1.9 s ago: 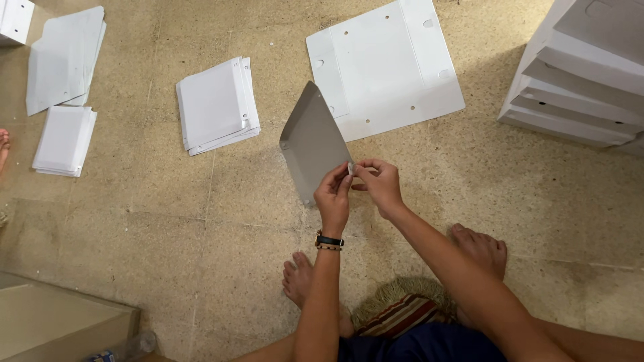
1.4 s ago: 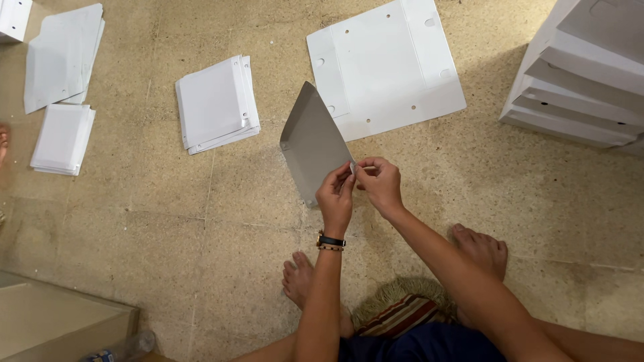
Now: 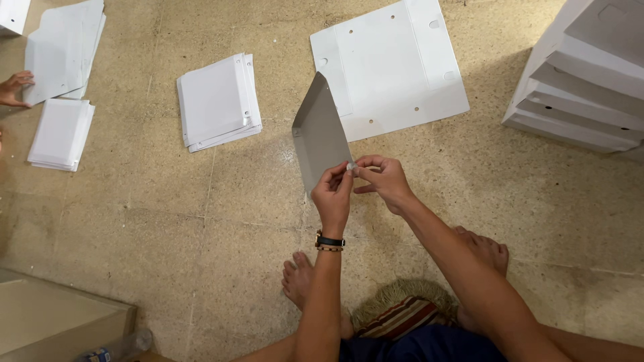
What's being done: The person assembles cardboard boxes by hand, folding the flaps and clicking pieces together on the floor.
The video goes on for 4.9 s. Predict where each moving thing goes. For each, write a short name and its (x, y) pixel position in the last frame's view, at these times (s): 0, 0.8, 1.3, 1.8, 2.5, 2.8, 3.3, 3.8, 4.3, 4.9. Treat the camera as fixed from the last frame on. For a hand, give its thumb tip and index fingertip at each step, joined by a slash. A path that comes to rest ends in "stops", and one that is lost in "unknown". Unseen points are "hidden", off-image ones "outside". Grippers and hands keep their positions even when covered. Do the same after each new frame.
small grey and white cardboard tray piece: (321, 136) (321, 135) (320, 135) (321, 134) (319, 142) (332, 170) (327, 168) (328, 171) (307, 177) (297, 183)
left hand: (350, 170)/(347, 162) (352, 173)/(350, 160) (354, 172)/(348, 158) (351, 172)/(348, 158) (355, 178)/(349, 166) (370, 212)/(367, 203) (345, 220)/(347, 219) (355, 218)/(347, 215) (355, 162)/(352, 165) (336, 176)/(338, 171)
right hand: (353, 170)/(355, 169) (355, 166)/(357, 166) (353, 167)/(356, 165) (353, 167)/(355, 166) (368, 165)/(354, 176) (383, 163)/(377, 167) (389, 165)/(391, 162) (372, 170)/(380, 164) (355, 171)/(357, 172) (347, 174)/(349, 172)

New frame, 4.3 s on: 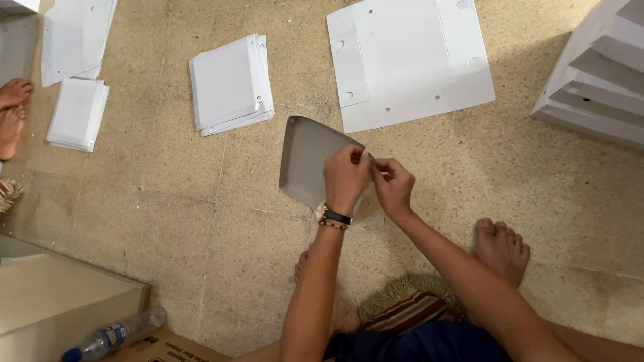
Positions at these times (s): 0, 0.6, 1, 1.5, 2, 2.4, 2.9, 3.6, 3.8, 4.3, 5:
small grey and white cardboard tray piece: (318, 166) (308, 171) (305, 179) (303, 179) (301, 181) (294, 177) (315, 159) (243, 163) stops
large cardboard box blank with holes: (410, 54) (410, 54) (410, 54) (410, 54) (410, 54) (410, 54) (410, 54) (410, 54) (410, 54) (413, 54) (368, 60)
left hand: (370, 153)/(366, 156) (349, 167)/(351, 162) (350, 170)/(351, 165) (349, 169)/(348, 165) (350, 173)/(350, 162) (346, 176)/(340, 165) (356, 181)/(355, 184) (355, 148)/(341, 127) (371, 138)/(352, 121) (367, 139)/(347, 122) (314, 132)/(334, 118)
right hand: (368, 162)/(371, 163) (360, 165)/(362, 163) (356, 166)/(357, 162) (353, 166)/(355, 163) (355, 167)/(353, 163) (351, 170)/(341, 171) (370, 161)/(364, 173) (461, 96)/(502, 79) (461, 94)/(499, 81) (485, 71)/(504, 71) (305, 162)/(302, 165)

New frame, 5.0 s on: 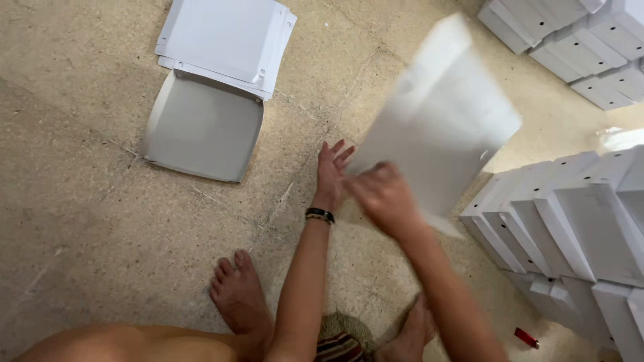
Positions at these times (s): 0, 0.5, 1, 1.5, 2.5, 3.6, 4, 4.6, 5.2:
large cardboard box blank with holes: (438, 126) (386, 194) (386, 177) (393, 176) stops
small grey and white cardboard tray piece: (221, 33) (221, 33) (221, 33) (221, 33) outside (402, 193) (409, 202) (401, 189) (407, 191)
left hand: (324, 145)/(340, 141) (337, 188)/(332, 173) (345, 180)/(327, 160) (274, 82)/(273, 67) (340, 31)/(345, 26) (354, 198)/(351, 199) (366, 225)/(366, 223) (372, 231)/(374, 231) (382, 236)/(383, 235)
right hand: (355, 184)/(346, 184) (375, 258)/(370, 236) (389, 251)/(404, 237) (392, 245)/(409, 234) (392, 243)/(410, 232) (444, 241)/(428, 237) (384, 232)/(386, 233) (384, 236)/(388, 232) (385, 242)/(389, 232)

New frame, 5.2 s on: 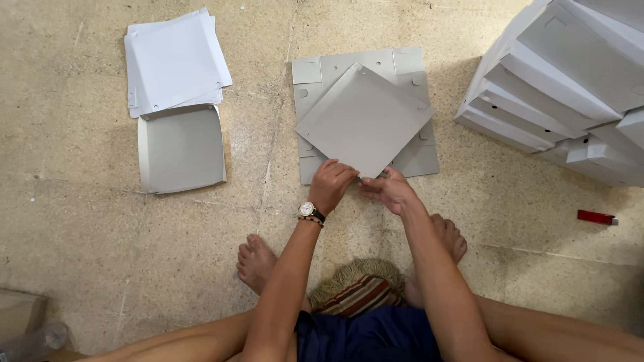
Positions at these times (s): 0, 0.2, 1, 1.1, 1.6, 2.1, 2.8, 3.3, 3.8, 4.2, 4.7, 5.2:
small grey and white cardboard tray piece: (363, 122) (364, 123) (348, 114) (349, 115) (350, 123) (356, 91) (349, 95) (323, 112) stops
left hand: (356, 174)/(356, 174) (357, 175)/(358, 175) (358, 160)/(358, 159) (360, 163)/(359, 162) (372, 169)/(372, 170) (378, 133)/(378, 125) (367, 125)/(367, 120) (364, 129)/(366, 123) stops
right hand: (363, 179)/(369, 169) (366, 186)/(370, 173) (372, 161)/(375, 152) (374, 157)/(376, 155) (374, 159)/(378, 154) (369, 147)/(384, 130) (380, 134)/(383, 128) (380, 133)/(384, 130) (373, 135)/(377, 132) stops

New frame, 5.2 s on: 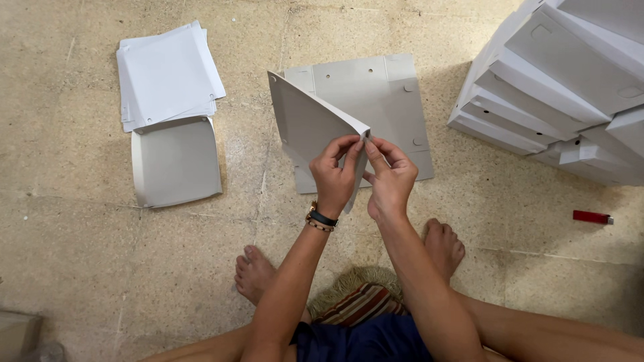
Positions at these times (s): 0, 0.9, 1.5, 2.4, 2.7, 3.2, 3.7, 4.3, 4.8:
small grey and white cardboard tray piece: (314, 129) (314, 129) (312, 131) (317, 139) (311, 143) (308, 129) (318, 117) (320, 133) (328, 142)
left hand: (359, 142)/(360, 136) (359, 141)/(359, 137) (359, 143)/(360, 137) (359, 143)/(356, 133) (359, 144)/(358, 135) (349, 141)/(352, 130) (345, 132)/(344, 120) (324, 106)/(321, 105) (354, 200)/(352, 182)
right hand: (366, 141)/(371, 140) (367, 141)/(372, 139) (364, 142)/(369, 138) (366, 140)/(367, 136) (366, 142)/(367, 137) (361, 159)/(359, 131) (359, 175)/(346, 130) (319, 184)/(344, 143) (366, 149)/(373, 145)

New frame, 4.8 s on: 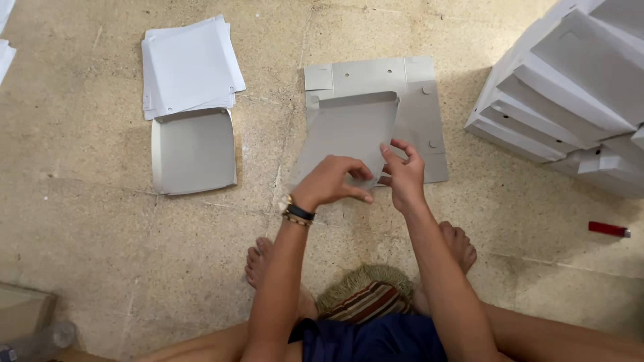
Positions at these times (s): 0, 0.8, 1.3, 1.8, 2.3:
small grey and white cardboard tray piece: (348, 138) (345, 128) (346, 123) stops
left hand: (373, 196)/(371, 178) (361, 159)/(358, 148) (370, 161)/(367, 156) stops
right hand: (384, 147)/(391, 144) (373, 158)/(372, 163) (375, 157)/(372, 158) (367, 157)/(365, 159) (369, 159)/(368, 158)

